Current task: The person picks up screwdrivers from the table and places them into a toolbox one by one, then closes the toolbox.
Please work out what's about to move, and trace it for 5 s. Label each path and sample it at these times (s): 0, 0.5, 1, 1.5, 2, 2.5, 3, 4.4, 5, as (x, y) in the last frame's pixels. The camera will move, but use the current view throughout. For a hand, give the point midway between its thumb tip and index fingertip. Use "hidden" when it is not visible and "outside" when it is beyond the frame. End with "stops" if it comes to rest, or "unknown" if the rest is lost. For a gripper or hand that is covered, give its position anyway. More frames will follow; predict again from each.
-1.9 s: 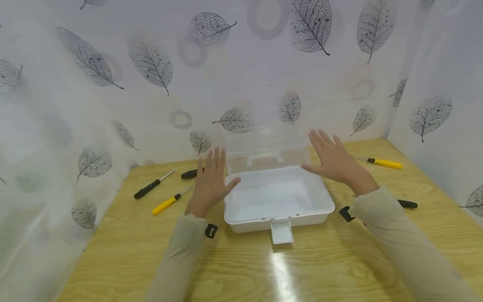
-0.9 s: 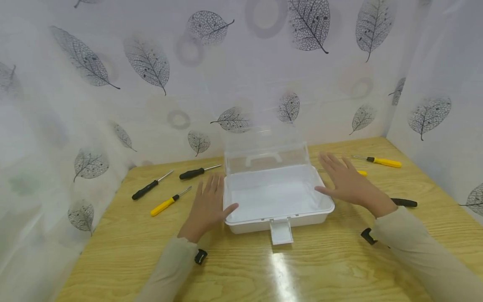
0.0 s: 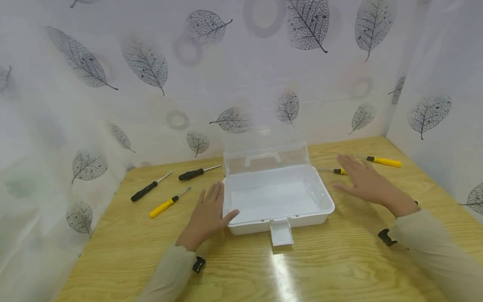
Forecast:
right hand: (335, 170) (351, 166) (353, 165) (352, 168) (351, 172) (352, 174) (353, 174) (356, 175) (358, 174)

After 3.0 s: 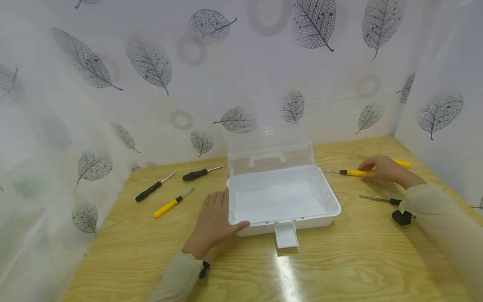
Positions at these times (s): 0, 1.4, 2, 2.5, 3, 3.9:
yellow-handled screwdriver: (350, 173) (351, 174) (350, 172) (351, 172) (352, 169) (359, 162)
right hand: (360, 175) (363, 176) (364, 175) (366, 174) (368, 171) (374, 163)

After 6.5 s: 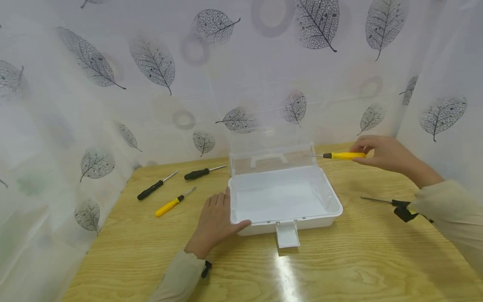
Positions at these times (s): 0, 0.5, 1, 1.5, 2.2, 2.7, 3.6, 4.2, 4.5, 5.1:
yellow-handled screwdriver: (336, 155) (320, 158) (305, 161) (296, 165) (287, 167) (285, 168) (284, 171) stops
right hand: (353, 158) (336, 159) (322, 162) (311, 165) (301, 167) (299, 169) (299, 171) (298, 173) (298, 173) (299, 168)

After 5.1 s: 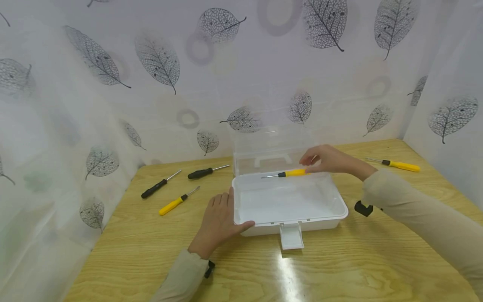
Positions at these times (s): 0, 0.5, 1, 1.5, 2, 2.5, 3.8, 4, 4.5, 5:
right hand: (304, 169) (313, 161) (333, 158) (355, 159) (370, 163) (379, 169) (401, 185) (403, 188) (405, 192) (408, 198)

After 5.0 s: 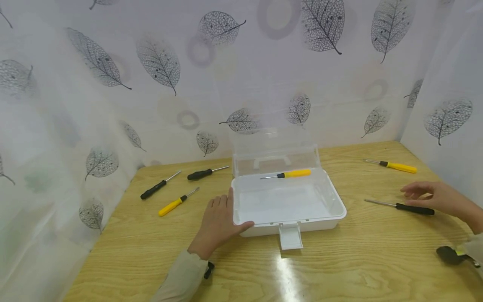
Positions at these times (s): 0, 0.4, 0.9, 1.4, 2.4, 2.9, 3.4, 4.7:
right hand: (405, 198) (405, 203) (406, 208) (408, 209) (415, 213) (414, 214) (416, 213) (412, 203)

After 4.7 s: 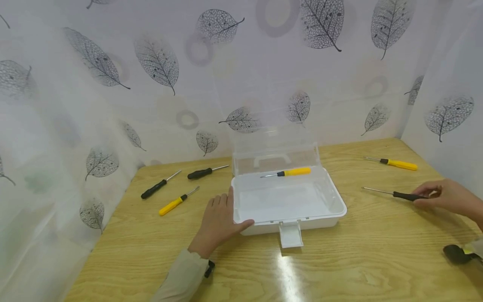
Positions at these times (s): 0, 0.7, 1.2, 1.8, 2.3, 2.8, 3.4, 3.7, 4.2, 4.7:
black-handled screwdriver: (397, 195) (395, 188) (392, 182) (385, 174) (377, 167) (372, 162) (365, 157) (362, 155) (356, 152) (350, 150)
right hand: (412, 201) (412, 194) (407, 188) (399, 178) (391, 171) (386, 166) (380, 160) (376, 158) (370, 155) (363, 152)

